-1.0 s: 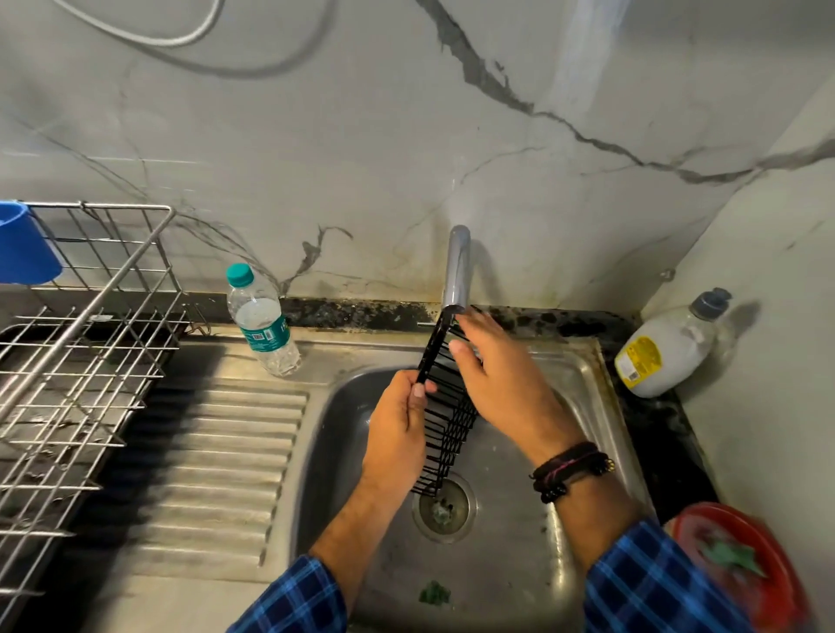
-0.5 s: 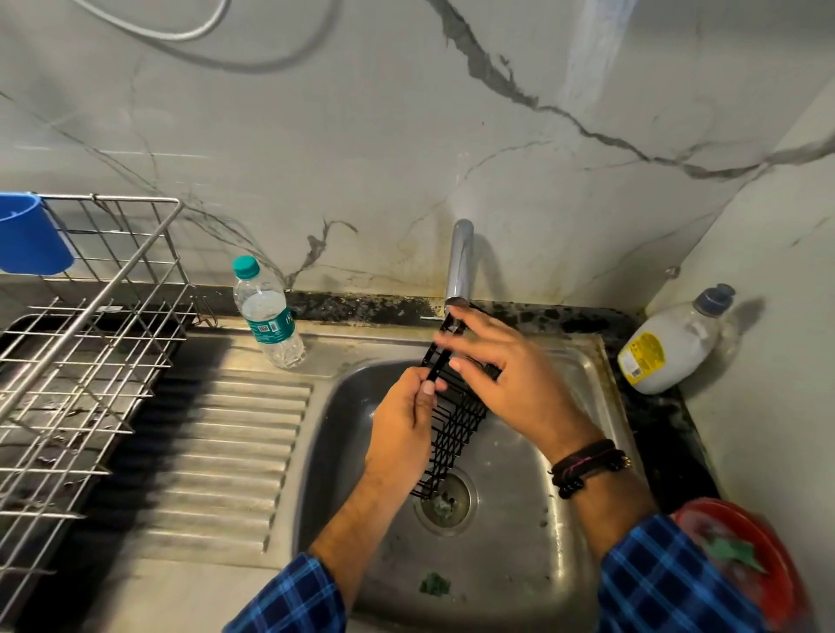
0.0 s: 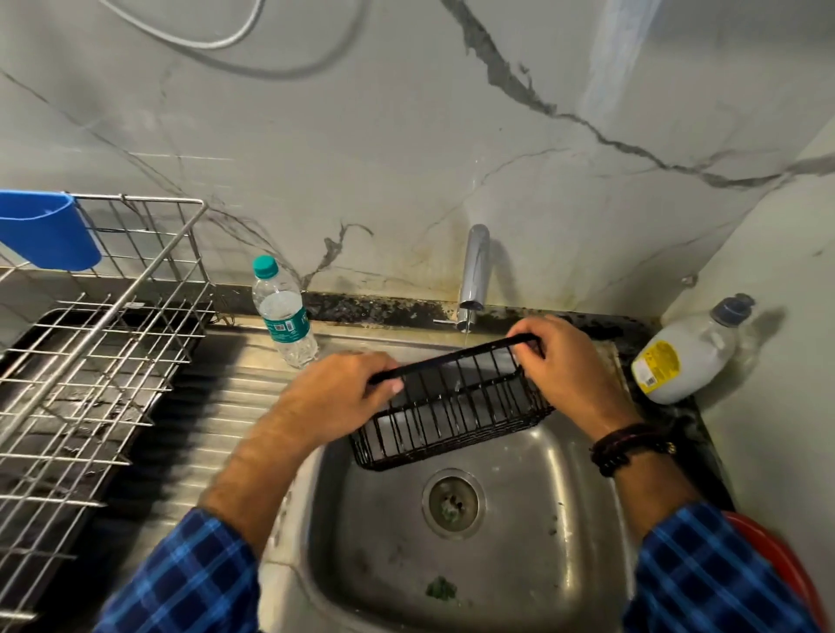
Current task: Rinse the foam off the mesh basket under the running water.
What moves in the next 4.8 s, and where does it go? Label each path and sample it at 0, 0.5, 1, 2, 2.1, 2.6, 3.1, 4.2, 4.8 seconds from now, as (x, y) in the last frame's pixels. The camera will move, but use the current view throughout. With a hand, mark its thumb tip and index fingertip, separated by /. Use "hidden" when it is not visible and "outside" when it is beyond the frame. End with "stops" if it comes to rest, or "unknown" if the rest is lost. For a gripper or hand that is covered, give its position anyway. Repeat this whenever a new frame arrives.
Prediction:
black wire mesh basket: (451, 403) (452, 391) (472, 379) (458, 395) (450, 397) (423, 395) (378, 402) (399, 393) (413, 394)
left hand: (402, 379)/(398, 368) (357, 357)/(366, 352) (398, 323)/(402, 323) (371, 344)/(388, 364) (368, 360)/(375, 369) (370, 391)/(343, 365) (327, 386)/(298, 358) (367, 358)/(348, 341) (332, 322)/(320, 343)
right hand: (515, 341)/(505, 337) (533, 361)/(524, 356) (508, 347)/(525, 370) (510, 370)/(519, 369) (501, 381)/(510, 378) (492, 422)/(495, 422) (503, 429)/(491, 415) (467, 424)/(463, 396) (500, 371)/(505, 341)

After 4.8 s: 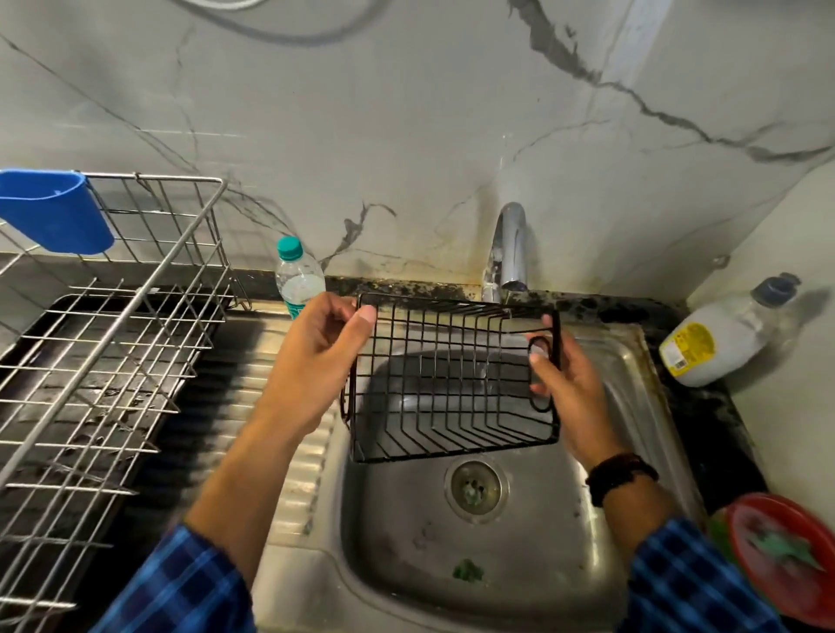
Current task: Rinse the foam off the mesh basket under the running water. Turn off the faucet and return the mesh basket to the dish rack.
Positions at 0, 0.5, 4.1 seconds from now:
black wire mesh basket: (451, 378) (544, 370) hidden
left hand: (374, 304)/(360, 327) (432, 302)/(445, 310) unknown
right hand: (534, 354)/(539, 324) (639, 403)/(636, 354) unknown

